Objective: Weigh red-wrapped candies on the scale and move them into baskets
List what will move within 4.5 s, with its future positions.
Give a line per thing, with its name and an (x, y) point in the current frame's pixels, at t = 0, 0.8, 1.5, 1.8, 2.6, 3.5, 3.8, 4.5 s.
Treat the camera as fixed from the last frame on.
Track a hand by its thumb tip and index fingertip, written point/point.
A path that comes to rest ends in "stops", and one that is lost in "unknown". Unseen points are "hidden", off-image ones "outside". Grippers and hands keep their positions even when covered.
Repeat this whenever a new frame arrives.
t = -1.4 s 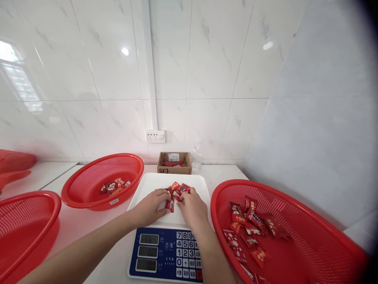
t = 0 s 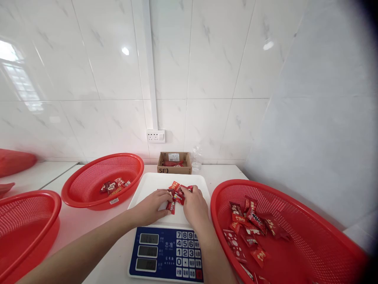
red plastic basket: (21, 232) (21, 232) (21, 232) (21, 232) (8, 272) (80, 202) (96, 186) (96, 186)
red candy with white label: hidden (180, 192) (172, 204) (178, 199) (179, 199) (179, 198) (181, 197) (184, 195)
left hand: (169, 212)/(175, 205) (174, 203)/(177, 200) (95, 206)/(112, 194) (23, 213)/(51, 191) (57, 204)/(57, 198) unknown
right hand: (188, 196)/(180, 188) (177, 192)/(176, 174) (170, 206)/(164, 182) (173, 200)/(169, 180) (174, 198)/(172, 179) (175, 198)/(172, 180) (176, 197)/(174, 179) (181, 194)/(178, 177)

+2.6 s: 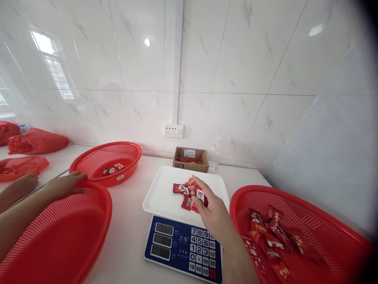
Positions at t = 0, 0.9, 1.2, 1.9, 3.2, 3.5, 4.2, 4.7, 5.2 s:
red plastic basket: (56, 235) (110, 184) (123, 172) stops
red candy with white label: (200, 196) (199, 195) (201, 194) (204, 193) (216, 189) (218, 187) (222, 188) (222, 188) (219, 188)
bunch of red and orange candies: (197, 188) (197, 188) (197, 188) (197, 188) (197, 188) (197, 188) (198, 188) (180, 185) (162, 181)
right hand: (195, 195)/(192, 175) (195, 194)/(192, 176) (197, 193)/(194, 175) (201, 191)/(198, 174) (212, 187)/(213, 170) (214, 186)/(216, 169) (218, 183)/(221, 168) (218, 183)/(220, 168) (215, 184)/(216, 169)

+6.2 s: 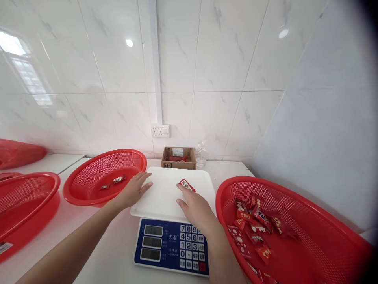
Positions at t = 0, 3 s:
left hand: (152, 182)/(153, 174) (129, 199)/(137, 193)
right hand: (180, 199)/(177, 184) (239, 201)/(242, 198)

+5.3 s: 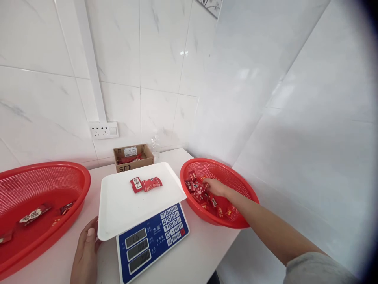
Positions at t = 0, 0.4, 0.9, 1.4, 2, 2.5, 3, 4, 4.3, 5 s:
red candy with white dots: (198, 193) (198, 193) (203, 187) (151, 195) (136, 202) stops
red candy with white label: hidden hidden hidden hidden hidden hidden hidden (159, 199) (160, 194) (158, 189)

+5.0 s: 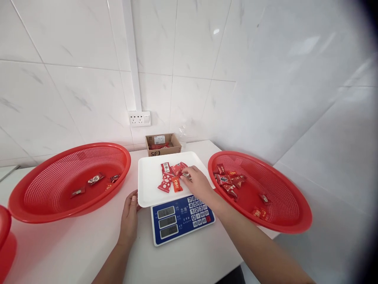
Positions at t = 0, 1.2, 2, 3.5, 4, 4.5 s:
orange-red candy with yellow lettering: (259, 213) (259, 213) (259, 213) hidden (216, 174) (167, 167)
right hand: (183, 176)/(181, 174) (160, 179)/(163, 169) (178, 176)/(179, 166) unknown

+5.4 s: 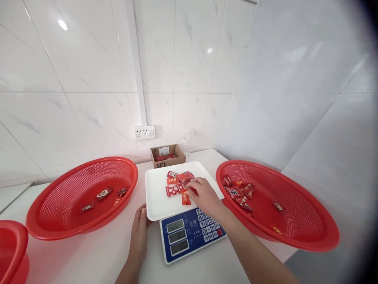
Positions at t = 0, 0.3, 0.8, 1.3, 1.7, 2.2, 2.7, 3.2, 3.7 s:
orange-red candy with yellow lettering: (185, 198) (185, 195) (187, 195) (243, 197) (255, 202) (246, 196) hidden hidden hidden
right hand: (188, 189)/(184, 187) (184, 199)/(184, 187) (186, 199)/(186, 194) (237, 196)/(235, 195) (253, 200)/(251, 196) (249, 198)/(243, 191) (253, 200)/(244, 190) (249, 199)/(242, 194) (247, 197)/(242, 192)

